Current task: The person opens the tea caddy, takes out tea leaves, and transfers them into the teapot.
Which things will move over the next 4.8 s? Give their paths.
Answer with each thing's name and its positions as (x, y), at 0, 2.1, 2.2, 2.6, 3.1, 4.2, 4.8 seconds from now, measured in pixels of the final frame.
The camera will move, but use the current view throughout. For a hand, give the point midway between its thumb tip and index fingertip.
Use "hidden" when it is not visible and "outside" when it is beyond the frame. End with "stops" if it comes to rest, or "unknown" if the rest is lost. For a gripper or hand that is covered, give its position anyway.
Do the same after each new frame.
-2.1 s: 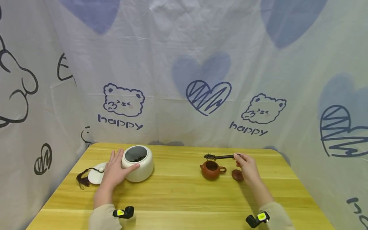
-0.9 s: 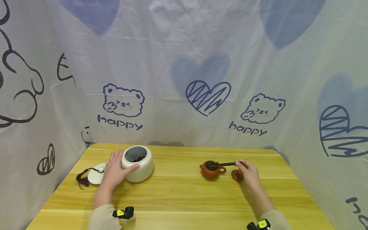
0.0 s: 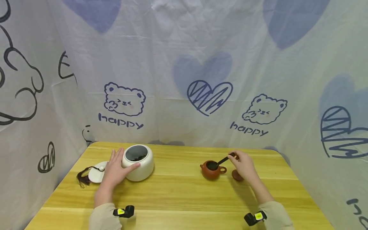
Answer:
black tea scoop: (223, 160) (173, 145) (170, 145) (154, 145) (148, 151) (142, 154) (145, 153)
right hand: (225, 153) (184, 140) (180, 140) (165, 139) (154, 142) (143, 144) (148, 143)

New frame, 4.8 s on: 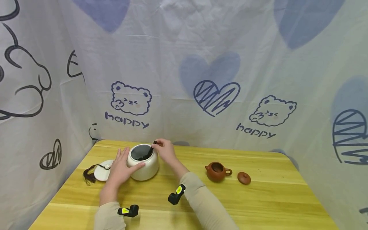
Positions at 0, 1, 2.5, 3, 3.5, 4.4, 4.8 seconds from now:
black tea scoop: (150, 152) (153, 146) (168, 140) (183, 143) (198, 149) (225, 157) (232, 162)
right hand: (153, 143) (160, 136) (179, 130) (194, 133) (209, 139) (235, 149) (242, 153)

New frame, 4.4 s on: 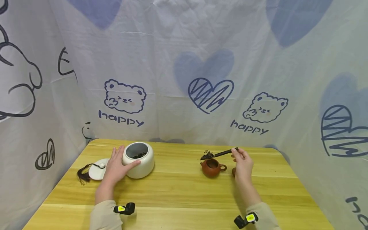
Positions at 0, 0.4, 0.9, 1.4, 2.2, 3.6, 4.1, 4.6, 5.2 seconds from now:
black tea scoop: (220, 154) (226, 158) (226, 160) (225, 160) (225, 159) (254, 166) (263, 170) (263, 171) (260, 176)
right hand: (230, 146) (236, 149) (235, 152) (233, 153) (233, 152) (262, 164) (268, 169) (268, 172) (264, 183)

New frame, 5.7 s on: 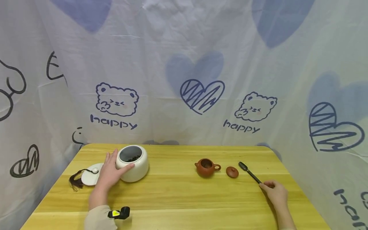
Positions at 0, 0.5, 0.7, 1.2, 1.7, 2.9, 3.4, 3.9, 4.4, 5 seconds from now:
red clay teapot lid: (232, 172) (232, 172) (232, 172) (232, 172) (232, 172) (232, 171) (232, 172) (232, 172) (233, 170) (229, 160)
right hand: (258, 181) (258, 174) (256, 171) (247, 164) (238, 163) (229, 167) (229, 167) (230, 167) (230, 164) (227, 155)

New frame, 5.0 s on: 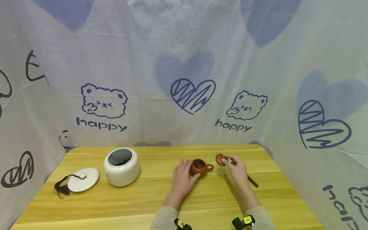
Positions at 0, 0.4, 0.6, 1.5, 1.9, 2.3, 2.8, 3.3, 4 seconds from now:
red clay teapot lid: (221, 160) (213, 155) (209, 155) (201, 161) (199, 162) stops
right hand: (219, 155) (211, 151) (207, 151) (199, 156) (197, 157) (197, 158) (198, 158) (204, 158) (208, 161)

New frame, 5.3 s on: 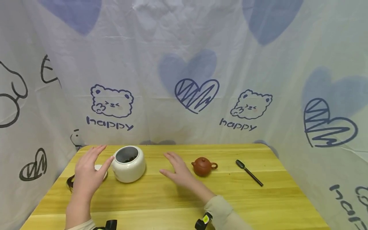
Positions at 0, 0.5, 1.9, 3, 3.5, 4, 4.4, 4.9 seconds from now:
white caddy lid with tassel: (99, 171) (99, 171) (92, 174) (91, 172) (93, 163) (102, 155) (114, 153) (125, 151)
left hand: (113, 150) (95, 158) (99, 169) (98, 167) (100, 159) (109, 152) (120, 150) (131, 149)
right hand: (162, 159) (147, 157) (137, 157) stops

